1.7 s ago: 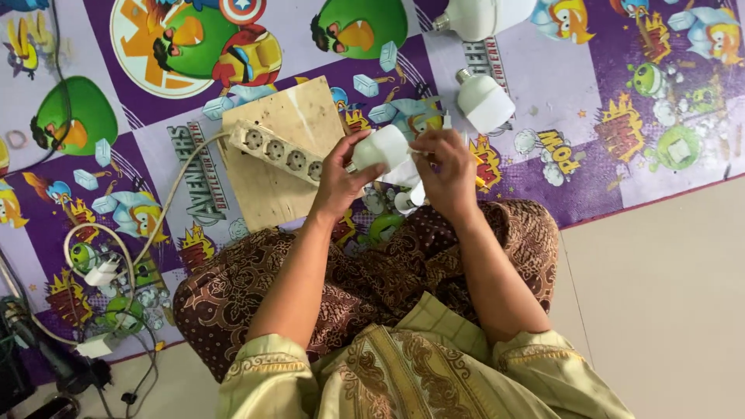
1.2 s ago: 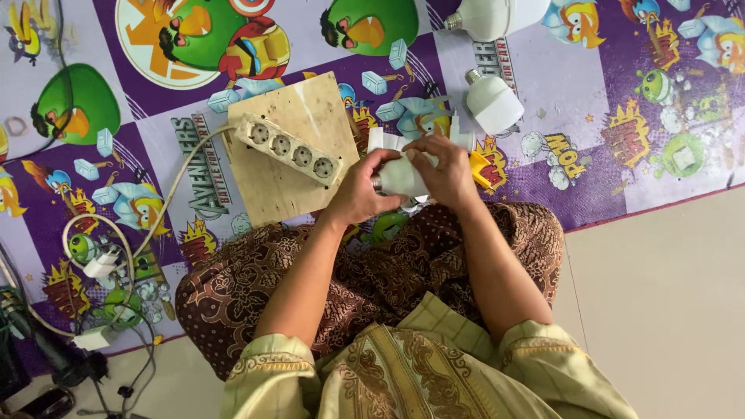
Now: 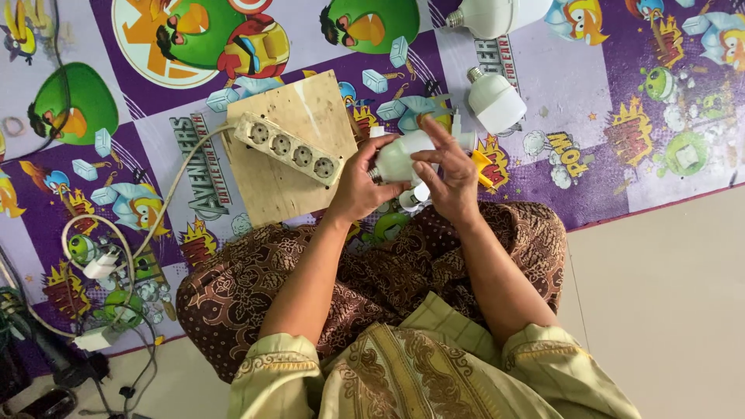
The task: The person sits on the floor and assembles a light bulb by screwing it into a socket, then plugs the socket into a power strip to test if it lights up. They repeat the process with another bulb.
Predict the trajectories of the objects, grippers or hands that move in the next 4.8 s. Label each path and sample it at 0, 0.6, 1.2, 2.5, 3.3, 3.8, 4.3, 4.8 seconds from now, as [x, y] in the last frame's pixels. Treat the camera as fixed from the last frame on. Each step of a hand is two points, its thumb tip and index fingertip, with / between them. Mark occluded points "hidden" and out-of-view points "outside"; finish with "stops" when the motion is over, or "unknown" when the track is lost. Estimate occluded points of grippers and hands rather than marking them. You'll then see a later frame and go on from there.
small white LED bulb: [404, 158] [400, 162] [402, 167] [415, 179] [414, 164] [408, 169] [386, 162] [391, 171]
small wad of white tissue: hidden hidden hidden [438, 149] [439, 146] [427, 145] [401, 163] [411, 151]
left hand: [413, 187]/[401, 139] [404, 191]/[399, 146] [411, 194]/[399, 147] [419, 206]/[411, 154] [428, 188]/[402, 145] [413, 191]/[402, 142] [391, 167]/[377, 142] [393, 177]/[390, 145]
right hand: [415, 164]/[413, 158] [406, 179]/[407, 171] [409, 166]/[412, 161] [436, 150]/[427, 144] [447, 148]/[437, 144] [433, 147]/[423, 140] [402, 172]/[403, 159] [415, 158]/[407, 158]

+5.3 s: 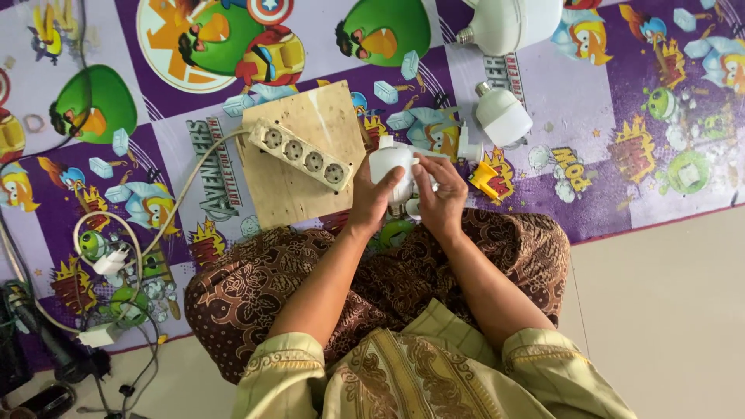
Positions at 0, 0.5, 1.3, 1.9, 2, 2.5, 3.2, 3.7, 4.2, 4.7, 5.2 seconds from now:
small white LED bulb: [392, 172] [400, 168] [377, 165] [394, 160] [396, 161] [393, 168] [364, 172] [369, 184] [367, 183] [344, 173] [340, 167]
white plug-in bulb socket: [412, 207] [412, 207] [412, 207] [412, 207] [412, 207] [412, 207] [412, 207] [412, 207] [397, 195] [397, 159] [397, 177]
small wad of white tissue: [416, 161] [418, 151] [397, 158] [419, 149] [418, 156] [418, 155] [385, 175] hidden hidden hidden hidden
left hand: [396, 170]/[396, 153] [385, 161]/[395, 147] [387, 171]/[373, 149] [382, 159]/[394, 143] [377, 154]/[390, 141] [394, 164]/[388, 153] [362, 170]/[364, 154] [352, 170]/[367, 163] [349, 168]/[360, 162] [324, 175]/[330, 157] [349, 174]/[332, 152]
right hand: [414, 168]/[414, 155] [420, 157]/[419, 149] [397, 166]/[396, 155] [421, 157]/[418, 147] [419, 159]/[419, 150] [420, 161]/[417, 155] [386, 177]/[385, 168] [399, 160]/[399, 147] [423, 199]/[405, 180] [412, 166]/[411, 147] [403, 189]/[403, 161]

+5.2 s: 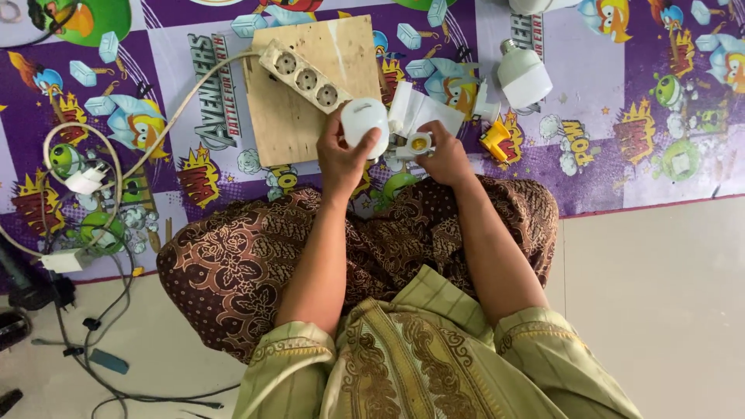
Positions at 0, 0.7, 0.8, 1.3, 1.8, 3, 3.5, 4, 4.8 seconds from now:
small white LED bulb: [364, 125] [488, 108] [502, 104] [470, 126] [429, 141] [429, 141] [435, 145] [437, 147] [435, 136]
white plug-in bulb socket: [418, 144] [429, 155] [428, 153] [409, 146] [391, 137] stops
left hand: [377, 133]/[355, 106] [439, 167]/[415, 130] [435, 172]/[417, 136] [423, 157]/[402, 137] [400, 158]/[393, 124] [381, 143]/[399, 118] [386, 151]/[399, 123] [389, 152]/[402, 125] [392, 148]/[400, 118]
right hand: [418, 159]/[423, 129] [499, 111]/[510, 87] [523, 109]/[526, 91] [497, 134]/[494, 97] [435, 162]/[453, 118] [454, 135]/[449, 125] [435, 150]/[448, 114] [431, 172]/[446, 121] [425, 163]/[441, 114]

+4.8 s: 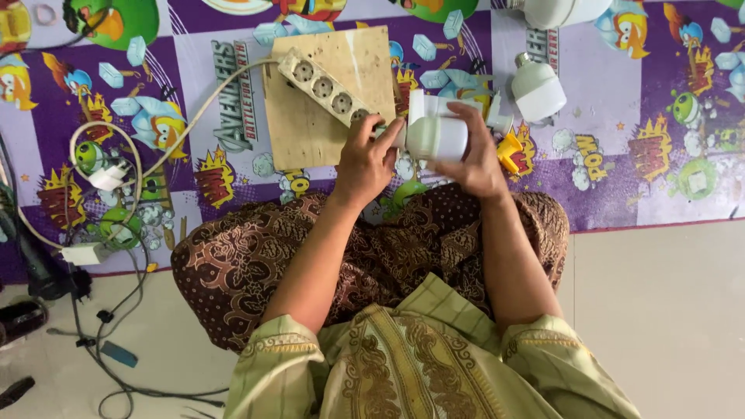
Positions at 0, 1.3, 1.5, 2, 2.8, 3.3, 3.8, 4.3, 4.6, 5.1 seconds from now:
small white LED bulb: [436, 139] [406, 114] [375, 95] [352, 81] [265, 69] [268, 74] [263, 76] [261, 75] [261, 75] [269, 79]
white plug-in bulb socket: [396, 135] [395, 156] [393, 143] [379, 121] [306, 65] [306, 69] [305, 71] stops
left hand: [394, 150]/[402, 121] [399, 163]/[401, 145] [390, 148]/[394, 131] [372, 141]/[362, 123] [272, 102]/[239, 81] [277, 103]/[237, 85] [286, 110]/[238, 101] [289, 111]/[235, 106] [293, 109]/[237, 103] [297, 109]/[240, 102]
right hand: [426, 166]/[443, 117] [430, 164]/[434, 108] [407, 152]/[403, 127] [385, 126]/[383, 112] [315, 82]/[309, 55] [313, 85]/[307, 60] [309, 87]/[310, 66] [311, 87]/[309, 63] [311, 87]/[308, 64] [320, 89]/[309, 69]

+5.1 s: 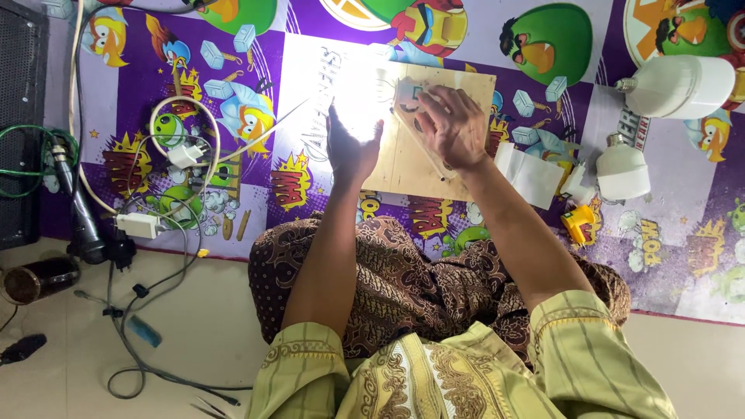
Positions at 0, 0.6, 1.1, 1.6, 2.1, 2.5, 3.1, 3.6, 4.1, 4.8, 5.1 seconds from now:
small white LED bulb: [364, 87] [367, 86] [366, 86] [364, 85] [365, 87] [364, 87] [363, 87] [361, 88] [363, 90] [423, 164] [444, 191]
white plug-in bulb socket: [409, 93] [409, 95] [408, 95] [407, 91] [408, 91] [408, 95] [407, 95] [403, 94] [404, 96] [459, 162] [482, 182]
left hand: [382, 123]/[327, 101] [380, 119]/[335, 90] [380, 120]/[334, 92] [382, 122]/[332, 97] [382, 124]/[331, 102] [383, 125]/[329, 105] [383, 124]/[327, 107] [384, 125]/[328, 96] [384, 127]/[329, 96] [435, 191]/[427, 141] [461, 211]/[454, 167]
right hand: [420, 114]/[421, 94] [423, 114]/[419, 100] [420, 113]/[417, 95] [418, 114]/[419, 90] [414, 105]/[417, 89] [411, 112]/[419, 84] [408, 111]/[414, 89] [406, 110]/[412, 88] [406, 112]/[416, 95] [459, 176]/[462, 144] [499, 191]/[507, 164]

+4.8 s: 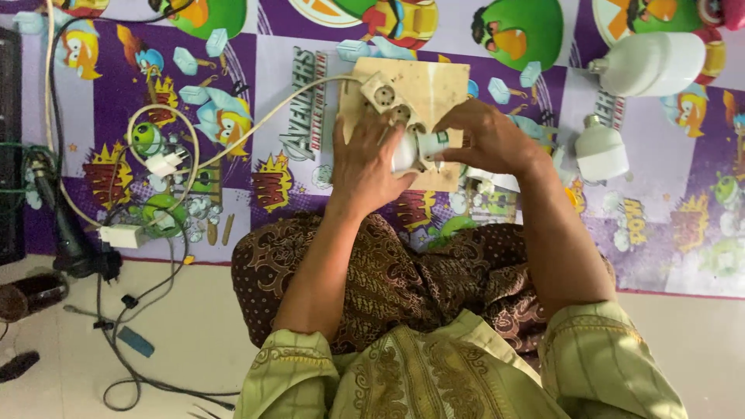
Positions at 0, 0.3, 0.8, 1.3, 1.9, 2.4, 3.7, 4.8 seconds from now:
small white LED bulb: [398, 149] [423, 174] [435, 177] [450, 189] [436, 175] [458, 204] [448, 216] [490, 87]
white plug-in bulb socket: [433, 143] [459, 161] [465, 166] [471, 178] [468, 155] [478, 158] [480, 199] [501, 129]
small wad of white tissue: hidden hidden [499, 170] [467, 169] [469, 168] [479, 164] [481, 179] [432, 217]
left hand: [413, 174]/[399, 125] [442, 192]/[431, 150] [456, 188]/[440, 154] [468, 194]/[463, 169] [459, 174]/[445, 152] [457, 173]/[463, 167] [468, 213]/[475, 186] [473, 109]/[459, 70]
right hand: [434, 157]/[435, 126] [478, 170]/[485, 143] [494, 179]/[501, 169] [478, 168]/[476, 167] [476, 178]/[474, 172] [490, 176]/[489, 171] [499, 185]/[495, 179] [498, 133]/[504, 127]

